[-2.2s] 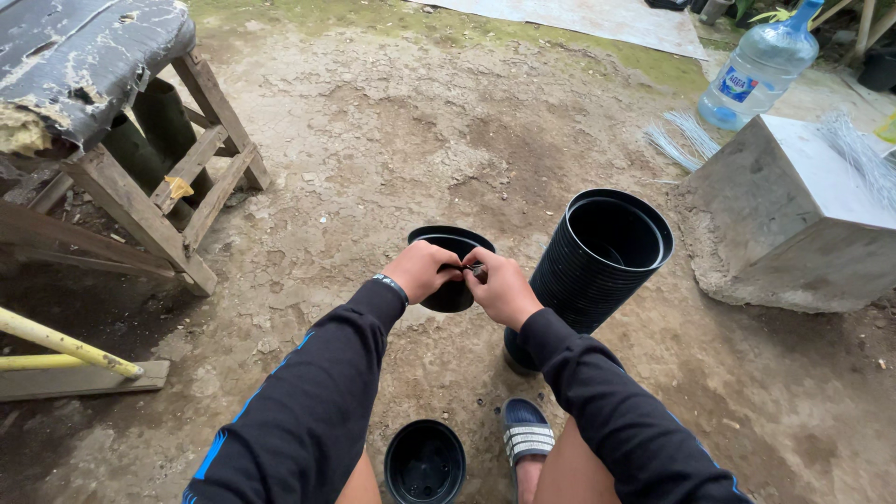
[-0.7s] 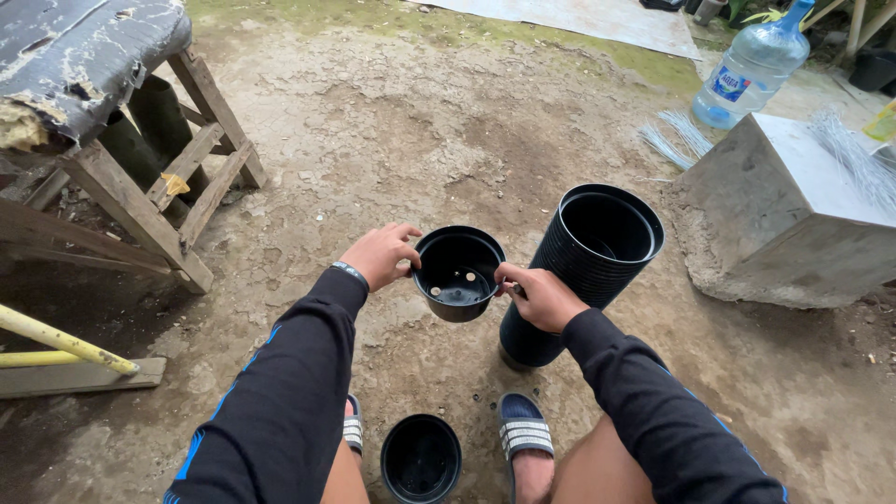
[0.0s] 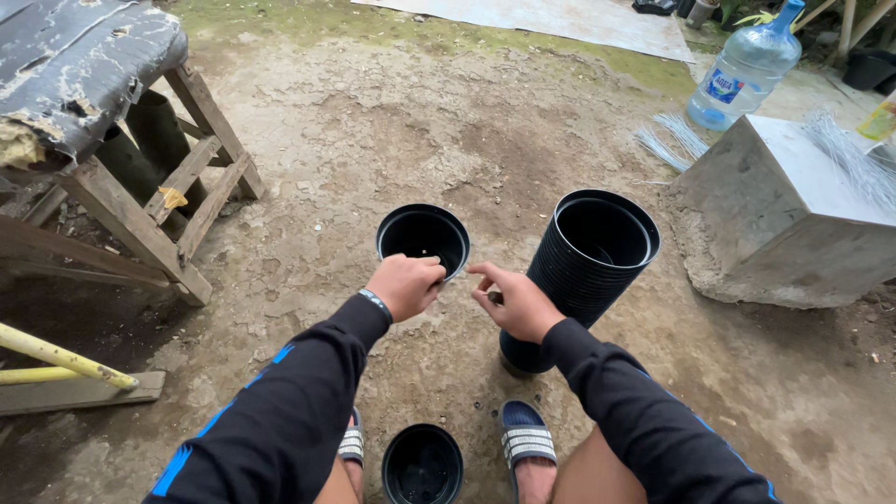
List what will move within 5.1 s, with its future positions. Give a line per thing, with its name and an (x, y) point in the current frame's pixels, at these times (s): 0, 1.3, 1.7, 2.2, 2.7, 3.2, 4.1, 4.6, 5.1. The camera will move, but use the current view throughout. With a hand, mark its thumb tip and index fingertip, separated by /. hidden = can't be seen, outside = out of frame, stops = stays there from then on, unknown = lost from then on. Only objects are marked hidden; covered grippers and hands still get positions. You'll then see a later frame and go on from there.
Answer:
black plastic plant pot: (423, 245) (424, 258) (424, 256) (421, 240) (424, 233) (413, 221) (434, 274) stops
small metal hand tool: (494, 297) (461, 276) (458, 271) (452, 259) (456, 256) (445, 260) (457, 283) (469, 285) (471, 283)
left hand: (440, 288)/(435, 284) (442, 265)/(438, 261) (442, 266)/(440, 262) (443, 261)/(442, 256) (449, 259)/(447, 257) (437, 253)/(434, 253) (439, 282)/(439, 276) (388, 247)/(401, 234) (385, 279)/(388, 276)
right hand: (475, 297)/(469, 271) (453, 278)/(459, 242) (451, 276)/(453, 240) (451, 268)/(451, 249) (451, 259)/(454, 245) (447, 260)/(444, 271) (445, 286)/(443, 271) (464, 287)/(464, 279) (467, 284)/(466, 277)

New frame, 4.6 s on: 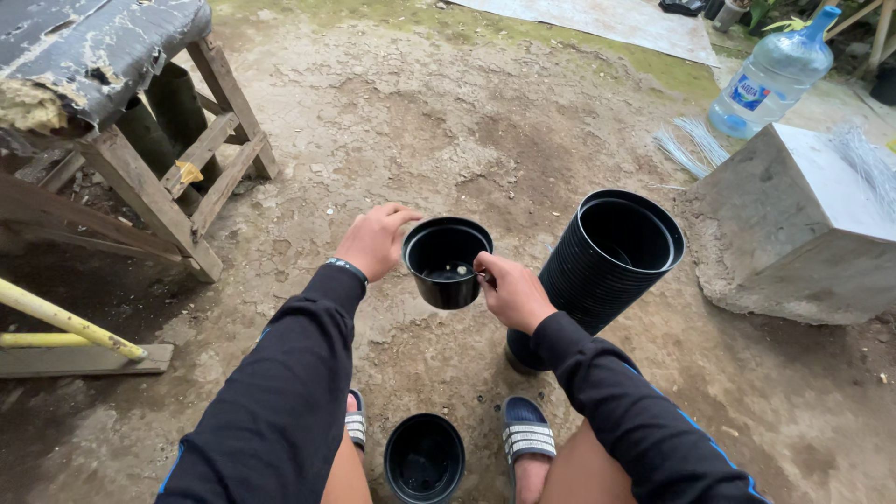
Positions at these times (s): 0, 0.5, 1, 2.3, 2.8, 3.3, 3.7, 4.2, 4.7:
black plastic plant pot: (447, 260) (447, 259) (459, 204) (462, 205) (461, 207) (450, 226) (459, 246) (461, 240) (460, 220)
small metal hand tool: (486, 277) (488, 275) (486, 271) (488, 269) (488, 269) (491, 253) (483, 253) (484, 250) (483, 244)
left hand: (406, 233)/(420, 220) (400, 265)/(404, 263) (444, 248)/(456, 249) (463, 253)/(461, 251) (464, 252)/(464, 249) (458, 239)/(454, 238) (465, 241)/(459, 235) stops
right hand: (481, 279)/(481, 270) (484, 276)/(484, 269) (471, 266)/(476, 237) (477, 264)/(483, 243) (476, 265)/(482, 245) (484, 258)/(497, 222) (478, 258)/(484, 224) stops

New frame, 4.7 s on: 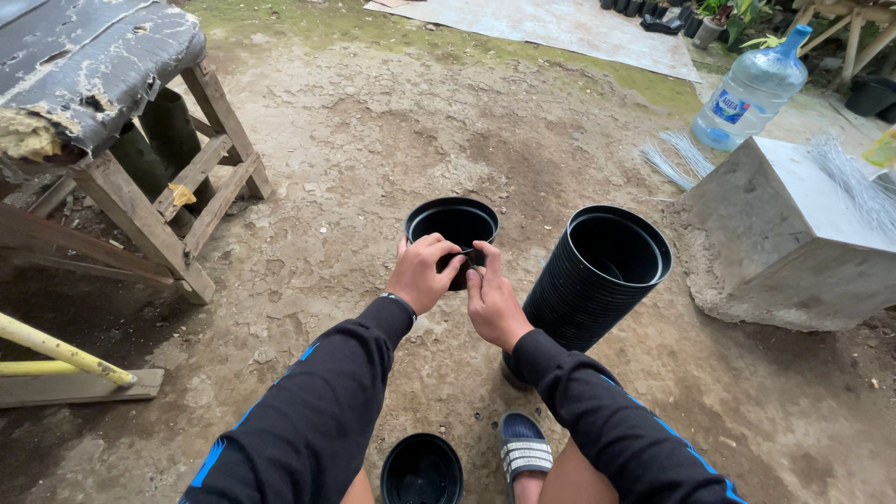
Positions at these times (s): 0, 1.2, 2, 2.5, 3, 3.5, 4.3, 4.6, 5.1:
black plastic plant pot: (452, 238) (455, 211) (453, 210) (459, 219) (602, 175) (621, 243) stops
black plastic plant pot: (421, 473) (421, 473) (421, 473) (421, 473) (421, 473) (421, 473) (420, 486) (416, 476) (441, 325)
small metal hand tool: (475, 262) (474, 252) (470, 263) (481, 314) (493, 369) (522, 386) (503, 392) (490, 387) (478, 310)
left hand: (460, 258)/(456, 256) (463, 253)/(462, 252) (465, 247)/(462, 249) (467, 252)/(464, 254) (596, 250)/(592, 245) (459, 449)/(442, 443) outside outside (450, 325)/(450, 311)
right hand: (472, 273)/(477, 242) (472, 263)/(477, 242) (472, 250)/(462, 261) (481, 275)/(486, 289) (493, 378)/(510, 384) (529, 403)/(545, 409) (505, 402)/(524, 403) (492, 393)/(507, 392) (466, 318)/(469, 307)

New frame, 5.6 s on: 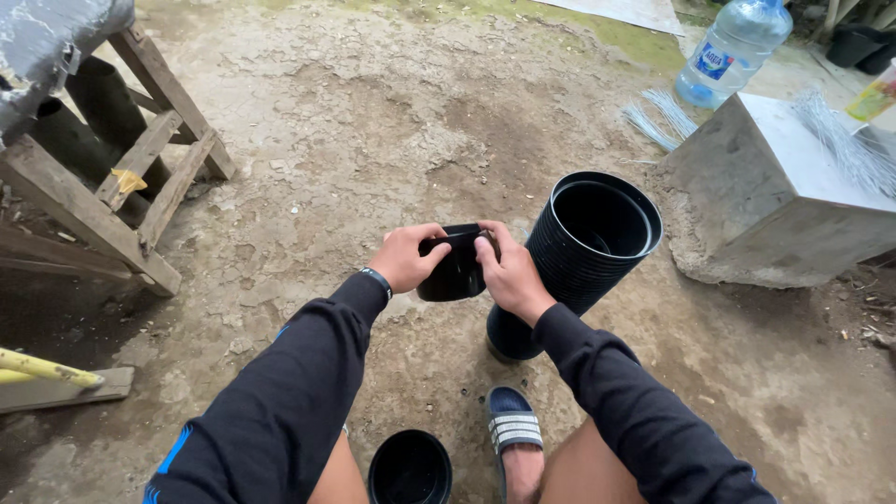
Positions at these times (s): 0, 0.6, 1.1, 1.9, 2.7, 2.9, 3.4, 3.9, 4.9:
black plastic plant pot: (452, 262) (436, 256) (426, 258) (426, 256) (425, 257) (423, 250) (419, 211) (416, 205) (382, 252)
small metal hand tool: (489, 244) (458, 250) (450, 252) (449, 250) (449, 248) (445, 242) (451, 237) (449, 242) (471, 266)
left hand: (447, 247)/(444, 239) (442, 240)/(438, 236) (433, 241)/(429, 237) (430, 240)/(429, 235) (432, 238)/(427, 237) (433, 239)/(429, 238) (438, 240)/(437, 241) (440, 239)/(441, 240) (407, 244)/(404, 242)
right hand: (476, 243)/(480, 224) (455, 250)/(456, 220) (446, 252)/(448, 220) (446, 253)/(448, 217) (446, 252)/(449, 216) (446, 253)/(447, 219) (447, 244)/(451, 229) (446, 237)/(460, 216) (457, 268)/(464, 261)

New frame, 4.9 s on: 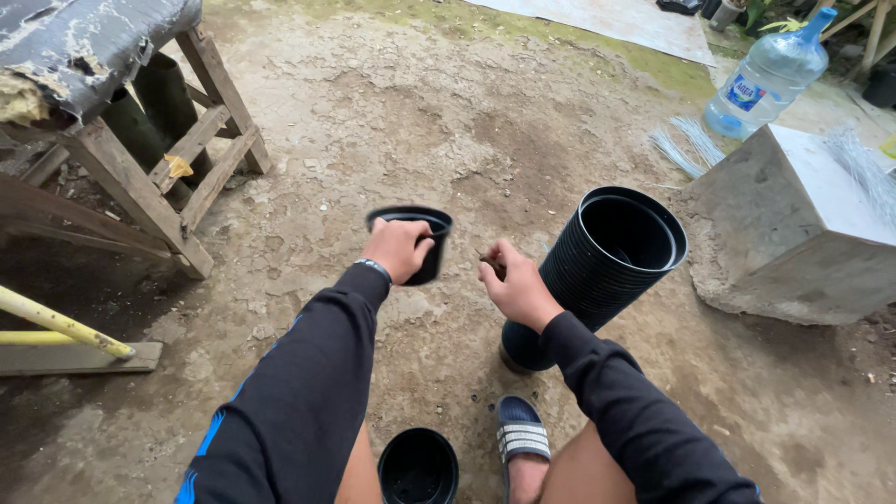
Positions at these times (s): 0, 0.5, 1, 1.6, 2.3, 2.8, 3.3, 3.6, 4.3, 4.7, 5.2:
black plastic plant pot: (413, 242) (449, 274) (455, 273) (437, 245) (445, 246) (433, 252) (436, 247) (438, 250) (435, 244) (437, 247) (437, 233)
small metal hand tool: (493, 265) (482, 274) (497, 290) (492, 286) (490, 269) (483, 271) (476, 267) (475, 267) (473, 264) (472, 255) (473, 251)
left hand: (433, 240)/(430, 239) (458, 277)/(455, 272) (401, 274)/(410, 269) (444, 280)/(446, 272) (461, 281)/(455, 276) (458, 260)/(451, 257) (461, 257)/(455, 254) stops
right hand: (479, 266)/(486, 260) (469, 280)/(471, 272) (488, 294)/(490, 285) (475, 287)/(469, 260) (477, 270)/(480, 263) (480, 269)/(484, 229) (473, 273)/(472, 231) (470, 270)/(468, 233) (470, 267)/(465, 233) (468, 260)/(465, 240) (469, 257)/(471, 241)

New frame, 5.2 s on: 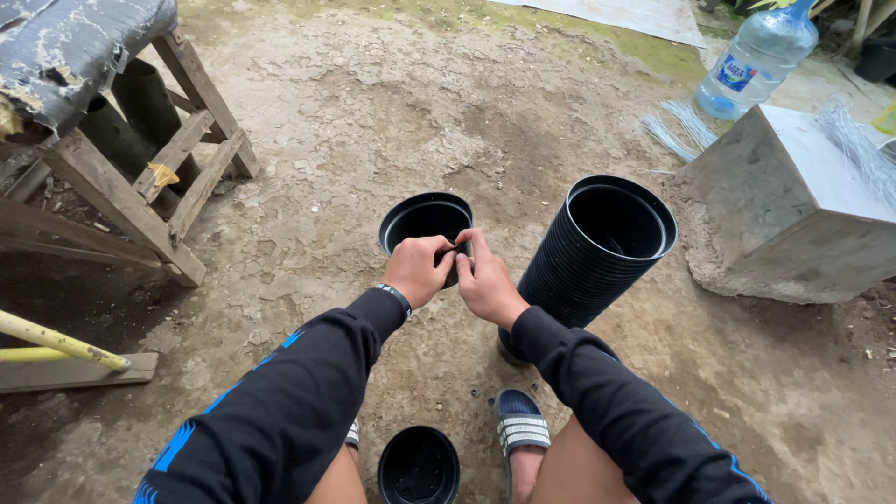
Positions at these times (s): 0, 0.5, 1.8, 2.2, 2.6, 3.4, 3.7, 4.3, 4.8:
black plastic plant pot: (427, 234) (429, 232) (412, 230) (364, 241) (443, 290) (448, 280) (437, 261) (450, 212) (455, 208)
small metal hand tool: (463, 251) (464, 249) (446, 263) (471, 268) (470, 279) (481, 281) (488, 272) (485, 263) (494, 260)
left hand: (455, 252)/(450, 250) (456, 253)/(452, 250) (439, 256)/(429, 257) (399, 254)/(393, 254) (453, 287)/(451, 279) (400, 279)/(407, 270) (418, 275)/(421, 271) (457, 264)/(453, 259) (454, 263)/(453, 261)
right hand: (460, 257)/(462, 240) (461, 252)/(462, 240) (446, 268)/(452, 284) (466, 278)/(473, 278) (464, 289)/(463, 275) (475, 289)/(473, 279) (476, 277)/(478, 253) (471, 262)/(473, 252) (478, 259)/(480, 250)

